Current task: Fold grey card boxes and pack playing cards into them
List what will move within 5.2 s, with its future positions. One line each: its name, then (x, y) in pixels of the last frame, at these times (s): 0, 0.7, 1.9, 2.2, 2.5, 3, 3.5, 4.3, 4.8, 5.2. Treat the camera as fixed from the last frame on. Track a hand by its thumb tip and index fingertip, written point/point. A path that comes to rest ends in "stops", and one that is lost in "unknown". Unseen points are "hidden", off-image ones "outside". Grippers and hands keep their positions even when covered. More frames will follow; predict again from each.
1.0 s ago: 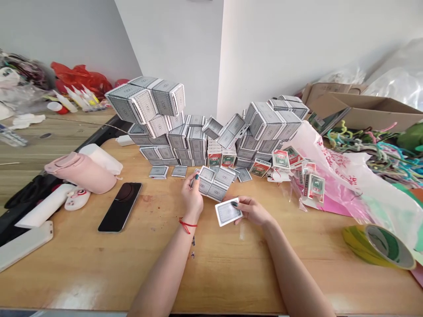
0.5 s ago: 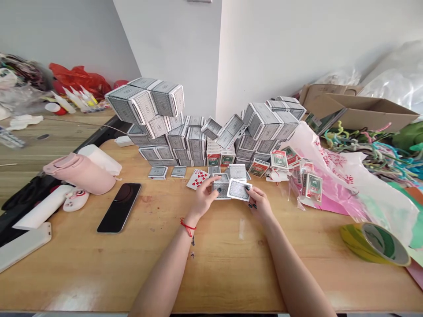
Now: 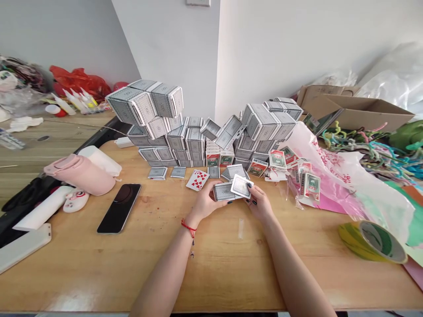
folded grey card box assembly: (229, 186) (221, 177) (219, 179) (220, 180) (221, 179) (217, 173) (218, 174) (218, 177) stops
grey-backed playing card: (241, 187) (237, 181) (229, 200) (232, 197) (231, 197) (231, 198) (232, 197) (224, 203) stops
left hand: (227, 202)/(222, 183) (223, 189)/(214, 179) (217, 184)/(209, 183) (219, 187)/(210, 183) (209, 184)/(208, 183) (212, 185)/(208, 175) (213, 186)/(210, 174) (208, 185)/(208, 177) (210, 188)/(210, 179) (212, 188)/(212, 180)
right hand: (249, 187)/(248, 189) (244, 188)/(243, 188) (237, 198)/(232, 193) (238, 196)/(235, 191) (235, 194)/(236, 190) (230, 196)/(233, 194) (234, 194)/(236, 194) (225, 203)/(222, 203) (224, 203)/(222, 206) (223, 203)/(222, 208)

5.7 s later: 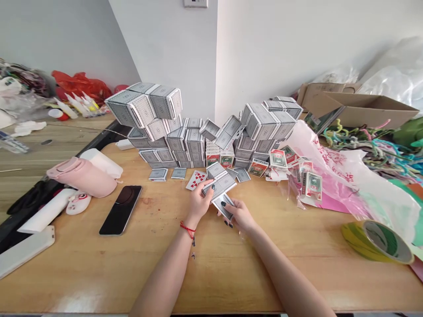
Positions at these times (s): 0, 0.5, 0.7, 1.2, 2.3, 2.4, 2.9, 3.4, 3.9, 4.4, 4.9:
folded grey card box assembly: (220, 180) (215, 185) (215, 186) (215, 181) (218, 179) (217, 179) (213, 179) (207, 182) (208, 182) (212, 182) (206, 180)
grey-backed playing card: (224, 205) (218, 209) (217, 211) (217, 208) (219, 210) (218, 211) (216, 209) (216, 208) (218, 209) stops
left hand: (213, 190)/(213, 182) (197, 182)/(212, 176) (200, 183)/(214, 180) (210, 187)/(207, 175) (216, 190)/(213, 185) (217, 190)/(212, 185) (203, 186)/(207, 188) (197, 187)/(202, 194) (199, 189)/(204, 193) (205, 189)/(208, 195) (199, 187)/(204, 190)
right hand: (224, 204)/(223, 207) (218, 207)/(216, 209) (216, 210)/(213, 214) (217, 207)/(216, 211) (217, 207)/(216, 216) (217, 209)/(215, 217) (217, 212)/(213, 217) (222, 215)/(212, 205) (224, 213)/(212, 208) (222, 211)/(215, 210) (225, 207)/(222, 215)

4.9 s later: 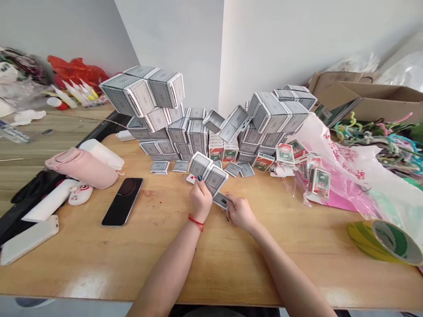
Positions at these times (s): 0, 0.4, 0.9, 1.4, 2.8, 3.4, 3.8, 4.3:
folded grey card box assembly: (208, 173) (213, 174) (216, 176) (211, 175) (216, 173) (212, 174) (219, 174) (218, 174)
grey-backed playing card: (221, 201) (223, 201) (223, 202) (221, 200) (232, 193) (231, 187) (229, 190) (231, 192)
left hand: (201, 181)/(206, 184) (205, 182)/(210, 185) (209, 183)/(213, 186) (204, 181)/(209, 186) (225, 185)/(218, 194) (219, 185)/(219, 193) (223, 186)/(225, 191) (227, 189)/(224, 194)
right hand: (227, 202)/(224, 210) (228, 203)/(225, 209) (226, 204)/(223, 208) (223, 202)/(223, 208) (235, 191)/(232, 195) (236, 192)/(235, 183) (229, 194)/(227, 186) (231, 193)/(229, 189)

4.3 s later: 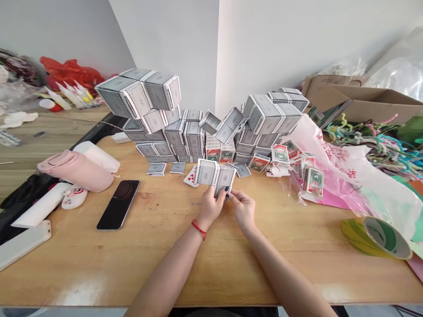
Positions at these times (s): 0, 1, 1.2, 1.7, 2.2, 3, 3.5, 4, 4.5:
folded grey card box assembly: (215, 175) (213, 178) (215, 182) (222, 206) (221, 206) (218, 214) (216, 215) (224, 204) (238, 184)
left hand: (224, 190)/(221, 194) (228, 193)/(228, 186) (228, 192)/(229, 186) (227, 195)/(232, 189) (216, 182)/(223, 175) (224, 186)/(224, 184) (222, 186)/(222, 186) (212, 181)/(211, 171) (207, 183)/(208, 176)
right hand: (228, 194)/(227, 190) (229, 194)/(229, 193) (234, 192)/(231, 191) (235, 188)/(228, 192) (235, 189)/(230, 191) (227, 196)/(222, 203) (226, 196)/(225, 205) (233, 189)/(229, 191) (255, 182)/(253, 181)

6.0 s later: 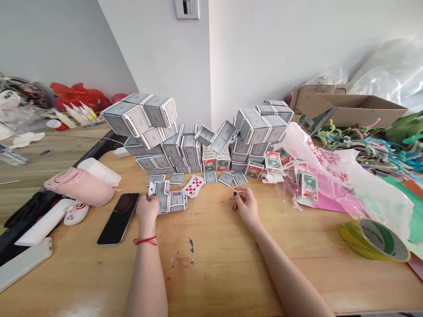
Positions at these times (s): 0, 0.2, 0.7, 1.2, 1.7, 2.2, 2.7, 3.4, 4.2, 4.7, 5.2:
red hearts playing card: (194, 186) (194, 186) (196, 184) (196, 185) (228, 196) (224, 198) (223, 198) (227, 200) (224, 198) stops
red hearts playing card: hidden hidden hidden hidden (193, 188) (194, 185) (194, 185) (220, 196) (222, 199) stops
left hand: (157, 197)/(157, 196) (156, 201)/(151, 193) (200, 194)/(200, 186) (194, 193)/(198, 187) (220, 205)/(227, 201) (201, 192)/(203, 187) (196, 195)/(200, 186) (216, 204)/(224, 203) (215, 198)/(217, 197) stops
right hand: (236, 194)/(237, 191) (238, 193)/(238, 191) (237, 193)/(236, 191) (238, 194)/(237, 191) (229, 197)/(228, 199) (228, 196)/(227, 198) (229, 196)/(228, 201) (232, 194)/(230, 198) (227, 197)/(227, 196) stops

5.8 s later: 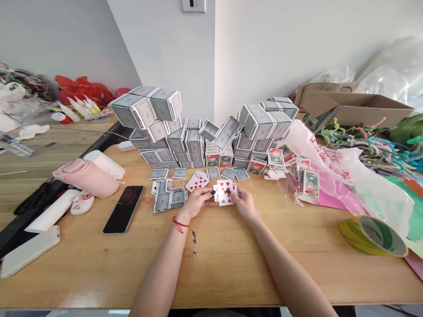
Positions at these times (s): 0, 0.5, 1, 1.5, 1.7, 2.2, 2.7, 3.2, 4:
left hand: (215, 194)/(219, 190) (218, 195)/(222, 191) (222, 194)/(223, 191) (218, 192)/(217, 197) (216, 190)/(216, 197) (215, 188)/(213, 201) (216, 190)/(216, 197) (226, 197)/(227, 201) (214, 192)/(215, 197)
right hand: (230, 192)/(227, 191) (230, 193)/(226, 191) (229, 193)/(226, 192) (227, 195)/(224, 192) (224, 196)/(223, 197) (225, 196)/(219, 195) (224, 196)/(219, 193) (225, 195)/(224, 202) (226, 194)/(221, 195)

